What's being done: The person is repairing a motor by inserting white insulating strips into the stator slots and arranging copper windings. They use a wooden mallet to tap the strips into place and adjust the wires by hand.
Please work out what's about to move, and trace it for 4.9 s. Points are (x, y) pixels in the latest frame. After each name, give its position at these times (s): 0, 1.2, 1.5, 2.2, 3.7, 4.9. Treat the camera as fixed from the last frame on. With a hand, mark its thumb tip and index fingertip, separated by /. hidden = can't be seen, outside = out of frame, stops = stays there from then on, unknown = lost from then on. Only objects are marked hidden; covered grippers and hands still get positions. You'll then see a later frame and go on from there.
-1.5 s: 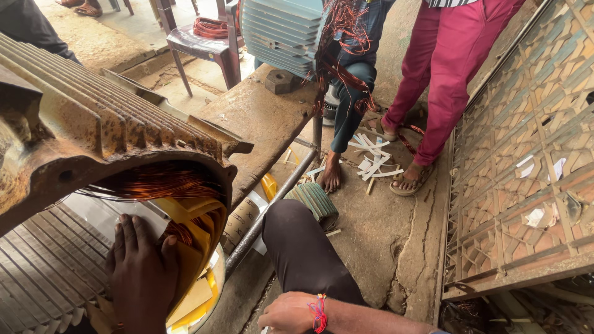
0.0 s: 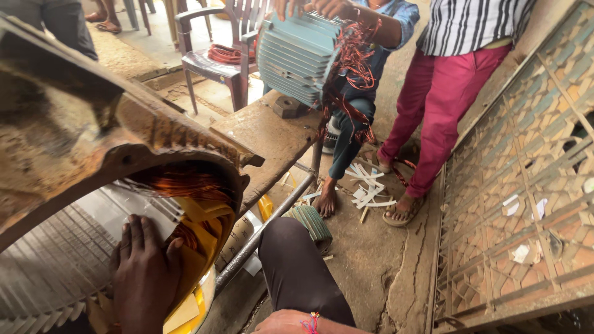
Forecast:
copper wire coil: hidden (179, 273) (179, 273) (179, 273) (148, 214) (137, 214)
left hand: (175, 238)/(143, 216) (178, 212)/(168, 187) (135, 164)/(135, 172) (137, 145)/(134, 153) (150, 158)/(139, 163) (155, 191)/(151, 188)
right hand: outside (184, 236)/(150, 212) (180, 251)/(167, 224) (186, 256)/(178, 221) (190, 228)/(187, 211) (195, 230)/(194, 220)

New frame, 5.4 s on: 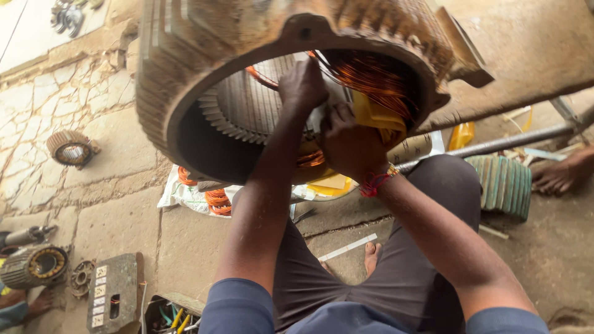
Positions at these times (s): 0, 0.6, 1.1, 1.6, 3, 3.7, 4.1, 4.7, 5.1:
copper wire coil: (290, 95) (285, 99) (282, 103) (280, 103) (247, 113) (244, 118) (244, 119) (248, 119) (244, 115)
left hand: (312, 86)/(312, 81) (314, 96)/(315, 89) (319, 104)/(316, 100) (321, 103)/(317, 105) (317, 98)/(315, 107) (320, 115)/(318, 123) (323, 118)/(319, 128) (328, 137)/(324, 141) (314, 136)/(310, 136)
right hand: (321, 140)/(329, 119) (318, 139)/(325, 123) (322, 141)/(326, 131) (323, 139)/(327, 133) (313, 145)/(320, 143) (308, 153)/(318, 150) (312, 158)/(321, 153) (314, 156)/(325, 150) (337, 148)/(332, 144)

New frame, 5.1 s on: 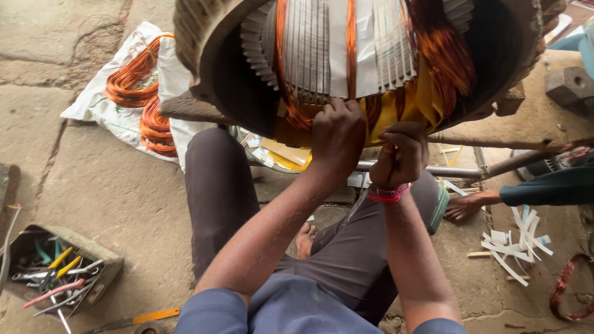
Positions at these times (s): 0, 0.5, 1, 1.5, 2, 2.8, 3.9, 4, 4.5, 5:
copper wire coil: (317, 63) (319, 65) (311, 73) (304, 75) (287, 95) (321, 87) (327, 88) stops
left hand: (350, 117)/(346, 116) (353, 129)/(346, 116) (346, 135)/(340, 130) (340, 127)/(326, 127) (327, 145)/(310, 137) (363, 129)/(360, 134) (362, 140)/(356, 122) (361, 139)/(356, 122) (362, 141)/(356, 130) (370, 136)/(364, 121)
right hand: (390, 138)/(387, 132) (384, 145)/(383, 138) (358, 154)/(364, 148) (350, 164)/(354, 157) (334, 171)/(338, 164) (370, 161)/(370, 156) (375, 144)/(374, 118) (374, 144)/(373, 117) (374, 143)/(370, 120) (385, 137)/(387, 126)

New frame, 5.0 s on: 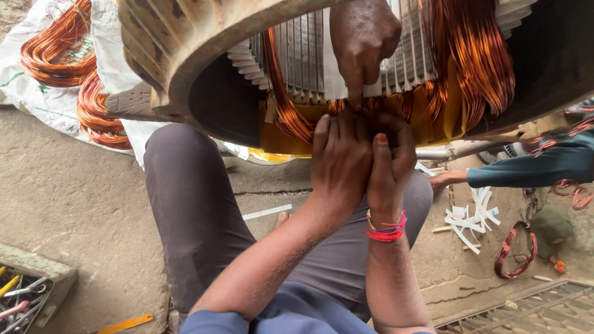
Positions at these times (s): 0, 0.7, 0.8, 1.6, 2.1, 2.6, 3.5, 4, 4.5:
left hand: (366, 135)/(358, 117) (361, 139)/(354, 116) (356, 140)/(352, 113) (354, 138)/(348, 112) (354, 138)/(348, 112) (354, 138)/(351, 122) (355, 139)/(346, 108) (353, 140)/(352, 104) (355, 142)/(353, 109)
right hand: (382, 137)/(381, 121) (376, 135)/(378, 114) (371, 136)/(374, 112) (366, 138)/(369, 111) (365, 139)/(370, 110) (363, 144)/(369, 113) (355, 138)/(354, 108) (361, 134)/(364, 108) (361, 136)/(366, 114)

